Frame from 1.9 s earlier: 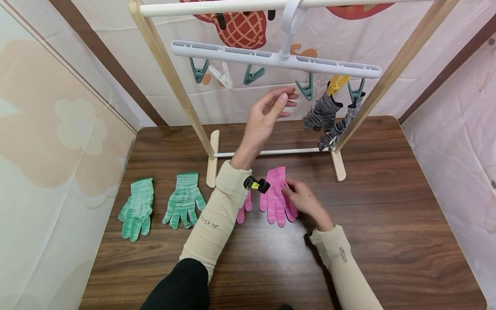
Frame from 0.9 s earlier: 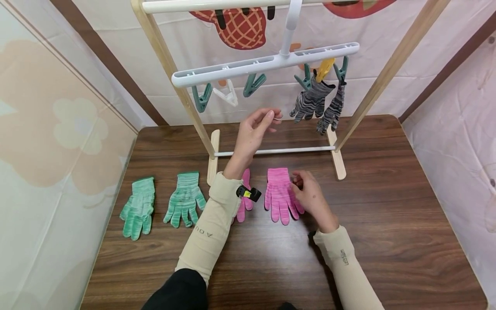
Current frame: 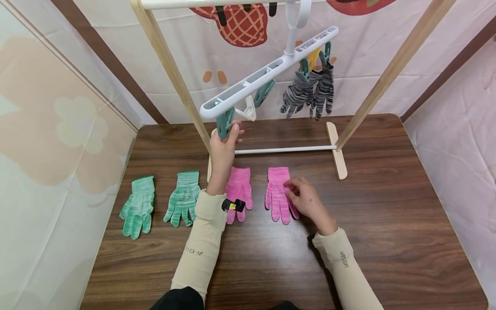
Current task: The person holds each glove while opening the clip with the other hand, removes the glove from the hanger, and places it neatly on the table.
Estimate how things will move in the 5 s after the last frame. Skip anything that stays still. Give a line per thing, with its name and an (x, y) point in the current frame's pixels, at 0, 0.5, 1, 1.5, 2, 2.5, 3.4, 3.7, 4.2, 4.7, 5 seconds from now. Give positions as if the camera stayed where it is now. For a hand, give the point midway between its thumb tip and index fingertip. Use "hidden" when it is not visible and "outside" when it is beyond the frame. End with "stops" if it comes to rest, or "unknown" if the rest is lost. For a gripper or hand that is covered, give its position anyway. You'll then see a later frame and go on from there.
grey and black striped glove: (298, 95) (298, 95) (298, 95) (298, 95) (298, 95) (298, 95) (298, 95) (298, 95) (298, 95) (280, 81) (263, 88)
white plastic clip hanger: (284, 63) (284, 63) (284, 63) (284, 63) (284, 63) (284, 63) (284, 63) (284, 63) (284, 63) (278, 52) (280, 54)
left hand: (228, 123) (212, 130) (202, 133) (192, 133) (197, 133) stops
right hand: (275, 188) (275, 189) (275, 189) (274, 190) (274, 189) (279, 181) (294, 118) (293, 103) (291, 90) (286, 87) (281, 89)

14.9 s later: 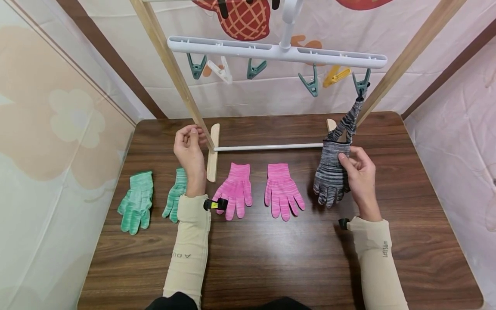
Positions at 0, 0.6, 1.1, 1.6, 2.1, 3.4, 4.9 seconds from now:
grey and black striped glove: (332, 173) (332, 176) (333, 178) (332, 181) (331, 185) (329, 192) (327, 194)
left hand: (186, 126) (188, 126) (195, 127) (198, 131) stops
right hand: (330, 153) (331, 156) (331, 158) (329, 161) (324, 164) (325, 170) (311, 187)

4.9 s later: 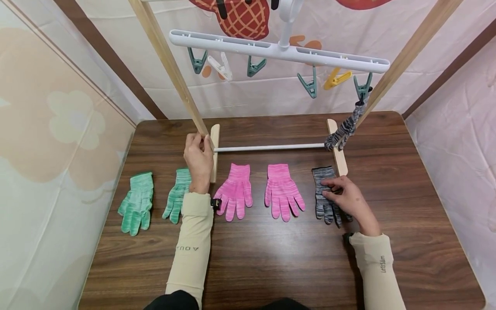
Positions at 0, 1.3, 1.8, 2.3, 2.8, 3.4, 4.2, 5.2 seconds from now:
grey and black striped glove: (347, 128) (347, 128) (347, 128) (344, 124) (341, 114) (328, 93) stops
right hand: (312, 188) (320, 153) (318, 146) (324, 136) (327, 130) (333, 114) (334, 100) (311, 85)

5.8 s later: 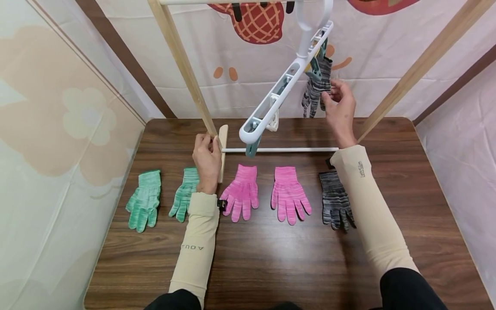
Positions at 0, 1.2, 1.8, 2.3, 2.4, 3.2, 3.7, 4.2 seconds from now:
grey and black striped glove: (318, 86) (345, 108) (355, 116) (363, 117) (363, 121) (373, 133) (370, 134) (368, 141)
white plastic clip hanger: (296, 69) (293, 58) (294, 60) (292, 58) stops
left hand: (207, 136) (207, 136) (207, 135) (206, 135) (206, 136) (229, 144) (264, 129) (291, 113)
right hand: (316, 86) (337, 108) (342, 114) (339, 112) (339, 113) (346, 116) (342, 118) (341, 122)

